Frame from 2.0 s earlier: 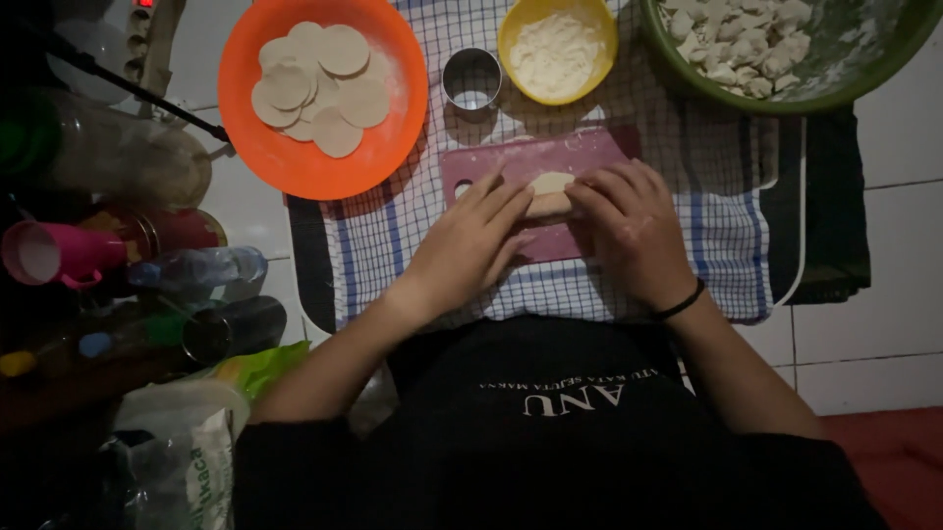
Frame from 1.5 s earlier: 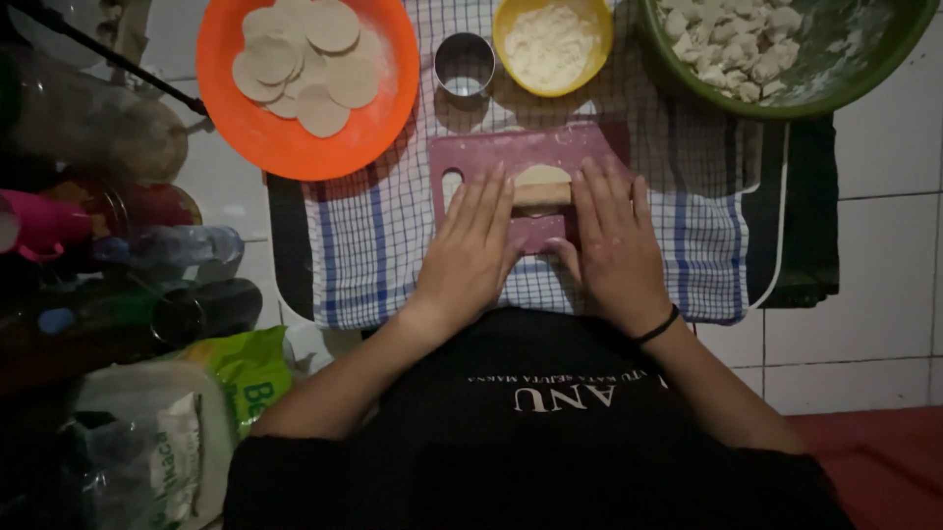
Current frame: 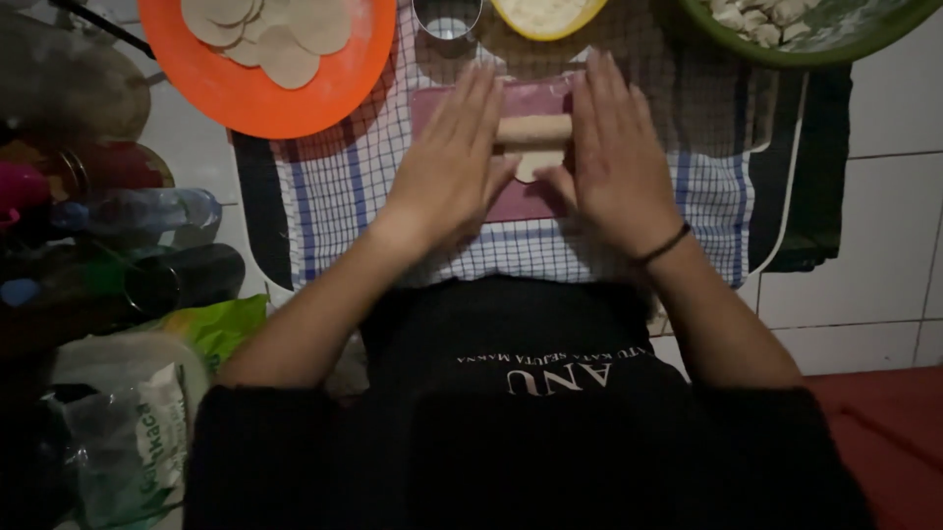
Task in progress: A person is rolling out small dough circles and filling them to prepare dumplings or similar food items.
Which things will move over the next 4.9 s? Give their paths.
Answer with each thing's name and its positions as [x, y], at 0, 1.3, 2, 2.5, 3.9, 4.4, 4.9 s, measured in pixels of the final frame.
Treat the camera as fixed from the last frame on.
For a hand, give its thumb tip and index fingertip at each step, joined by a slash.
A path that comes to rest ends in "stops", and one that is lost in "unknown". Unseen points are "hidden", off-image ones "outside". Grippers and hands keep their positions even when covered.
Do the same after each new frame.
wooden rolling pin: [536, 130] [542, 131] [538, 174] [536, 142] [542, 155] [542, 140] [547, 170]
left hand: [520, 152]/[496, 78] [534, 149]/[503, 74] [526, 232]/[506, 156] [527, 161]/[501, 82] [540, 183]/[514, 99] [546, 161]/[517, 82] [538, 247]/[522, 162]
right hand: [535, 167]/[576, 73] [536, 155]/[582, 66] [537, 249]/[576, 155] [536, 168]/[576, 78] [546, 194]/[578, 103] [540, 168]/[575, 77] [541, 250]/[578, 157]

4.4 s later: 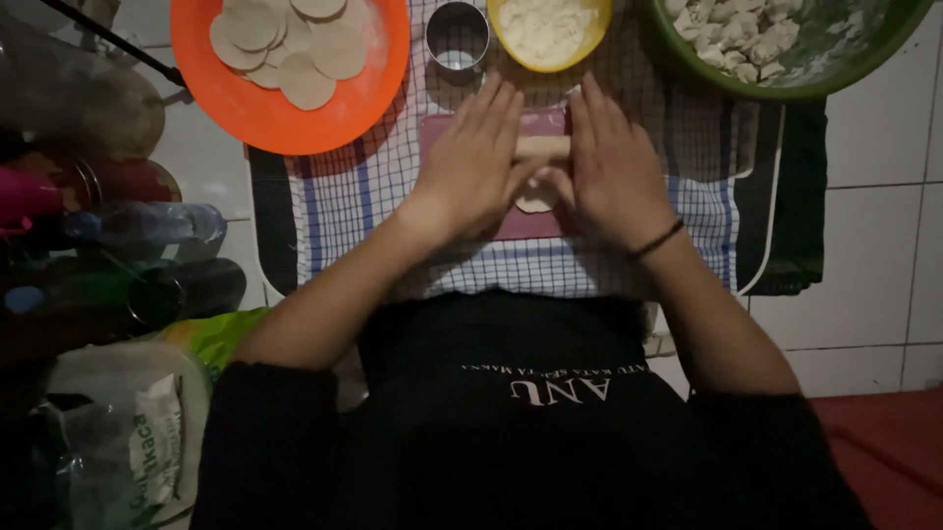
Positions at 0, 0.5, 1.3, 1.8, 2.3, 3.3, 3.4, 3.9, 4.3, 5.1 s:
wooden rolling pin: [542, 149] [548, 177] [535, 197] [526, 181] [596, 163] [587, 157] [587, 158] [574, 160] [568, 175] [536, 190]
flat piece of dough: [536, 177] [539, 150] [533, 179] [534, 167] [536, 180] [533, 165] [530, 154] [532, 169] [531, 185] [529, 176]
left hand: [546, 169]/[520, 94] [539, 250]/[524, 169] [510, 210]/[512, 162] [463, 137]/[471, 113] [531, 163]/[522, 143] [516, 147]/[513, 145] [504, 143]/[504, 141] [502, 178]/[500, 182] [493, 188]/[490, 187] [512, 238]/[493, 172]
right hand: [540, 176]/[574, 91] [540, 254]/[577, 166] [555, 214]/[557, 177] [568, 203]/[568, 175] [614, 205]/[626, 167] [608, 195]/[617, 161] [606, 196]/[616, 163] [597, 195]/[609, 164] [601, 195]/[605, 167] [566, 202]/[556, 171]

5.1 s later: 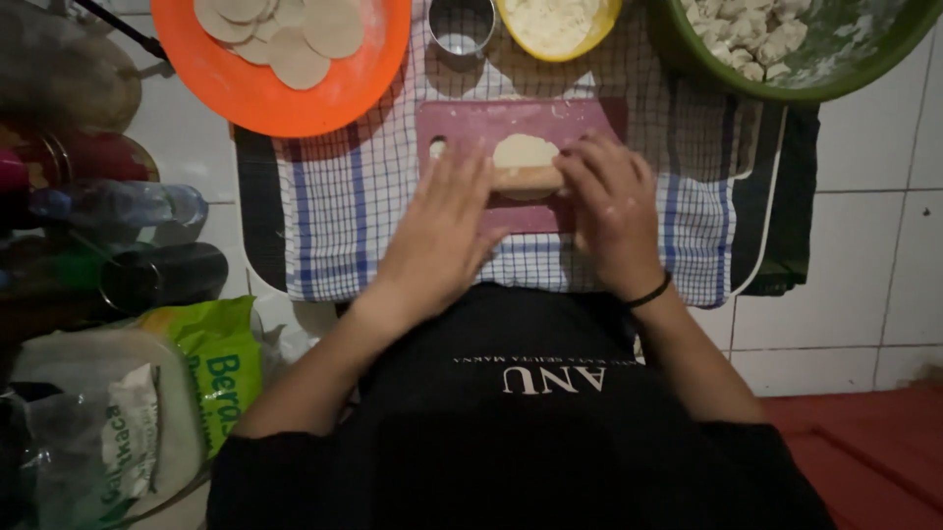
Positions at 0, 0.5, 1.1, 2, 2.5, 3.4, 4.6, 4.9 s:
wooden rolling pin: [533, 178] [533, 151] [531, 154] [534, 155] [537, 140] [537, 160] stops
left hand: [509, 225]/[492, 157] [529, 180]/[499, 103] [534, 181]/[496, 98] [527, 183]/[505, 105] [532, 149]/[503, 72] [533, 185]/[507, 105] [533, 187]/[521, 110] [524, 181]/[513, 112]
right hand: [562, 191]/[554, 159] [535, 168]/[582, 88] [529, 169]/[577, 87] [531, 174]/[584, 80] [524, 149]/[592, 67] [513, 206]/[584, 93] [531, 196]/[583, 98] [528, 205]/[581, 106]

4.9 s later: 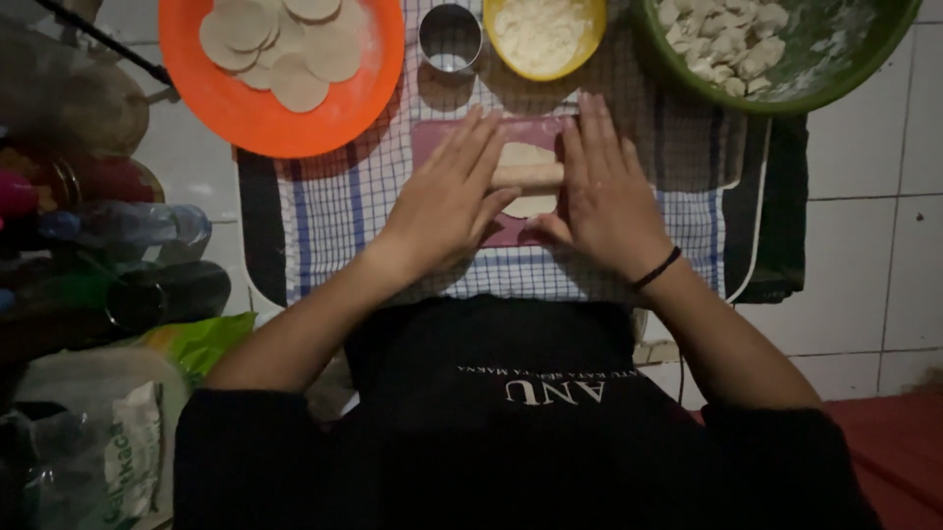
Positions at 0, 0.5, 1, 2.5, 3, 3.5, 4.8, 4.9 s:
wooden rolling pin: [528, 177] [524, 177] [532, 162] [531, 161] [528, 184] [529, 196] [534, 194] [535, 204]
left hand: [516, 190]/[504, 125] [502, 132]/[472, 62] [521, 204]/[504, 131] [525, 189]/[495, 114] [520, 235]/[491, 165] [513, 259]/[491, 190] [522, 244]/[506, 174] [517, 264]/[505, 196]
right hand: [522, 214]/[570, 118] [523, 210]/[571, 116] [530, 180]/[573, 95] [531, 170]/[580, 90] [527, 223]/[569, 136] [523, 264]/[570, 169] [527, 241]/[571, 150] [531, 262]/[567, 170]

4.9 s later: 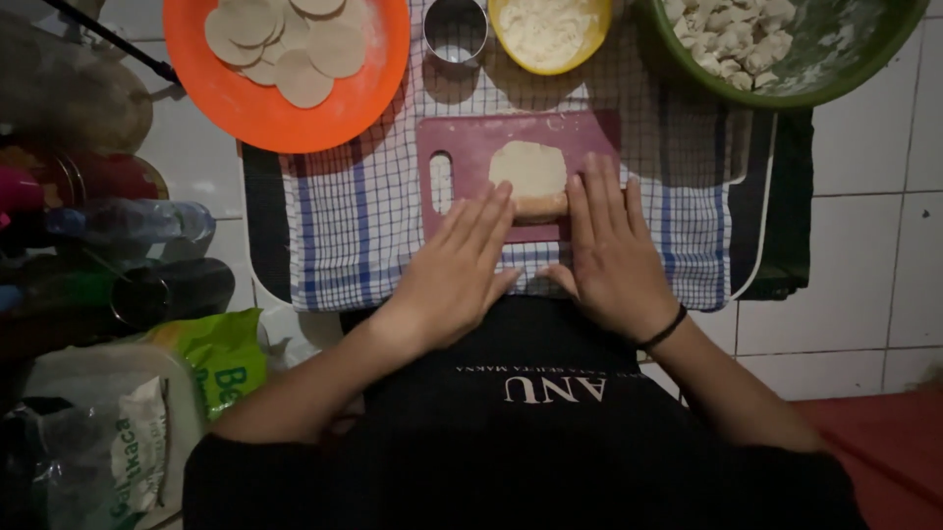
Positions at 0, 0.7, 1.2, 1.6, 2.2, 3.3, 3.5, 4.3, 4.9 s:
wooden rolling pin: [539, 208] [540, 208] [543, 182] [552, 199] [628, 142] [686, 134] stops
flat piece of dough: [528, 178] [527, 178] [537, 177] [545, 191] [537, 193] stops
metal ring cutter: [454, 31] [454, 31] [454, 31] [454, 31] [454, 31] [465, 37] [467, 41] [545, 169] [538, 179]
left hand: [521, 268]/[510, 199] [522, 274]/[509, 201] [542, 224]/[512, 142] [532, 240]/[521, 162] [524, 224]/[510, 114] [478, 79]/[453, 59] [482, 82]/[457, 66] [532, 209]/[553, 122] [518, 222]/[541, 115]
right hand: [536, 266]/[572, 174] [538, 268]/[576, 179] [535, 209]/[579, 122] [577, 215]/[567, 158] [660, 188]/[657, 144] [612, 194]/[616, 166] [615, 191]/[625, 161] [622, 178]/[633, 143] [547, 205]/[549, 140]

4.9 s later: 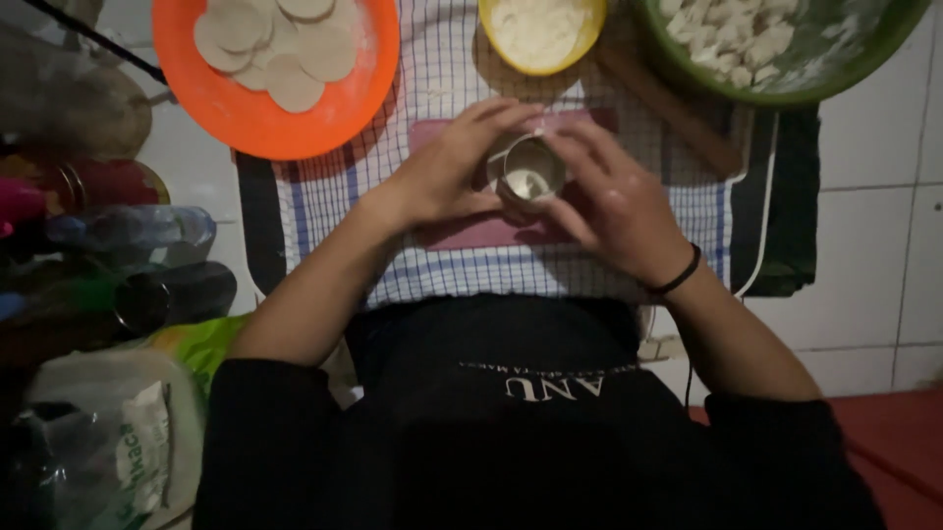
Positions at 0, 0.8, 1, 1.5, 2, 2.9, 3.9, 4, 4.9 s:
metal ring cutter: [532, 171] [521, 161] [522, 163] [530, 160] [534, 163] [534, 178] [439, 59] [441, 58] [442, 45]
left hand: [516, 216]/[535, 109] [508, 197]/[537, 93] [508, 196]/[538, 96] [505, 193]/[536, 88] [503, 194]/[541, 90] [510, 207]/[518, 183] [447, 93]/[425, 79] [453, 91]/[429, 74] [508, 182]/[518, 135]
right hand: [543, 197]/[542, 133] [525, 202]/[505, 146] [525, 201]/[507, 152] [526, 196]/[511, 150] [507, 179]/[537, 142] [603, 126]/[589, 126] [565, 165]/[571, 161] [562, 170]/[564, 168] [552, 169]/[528, 152]

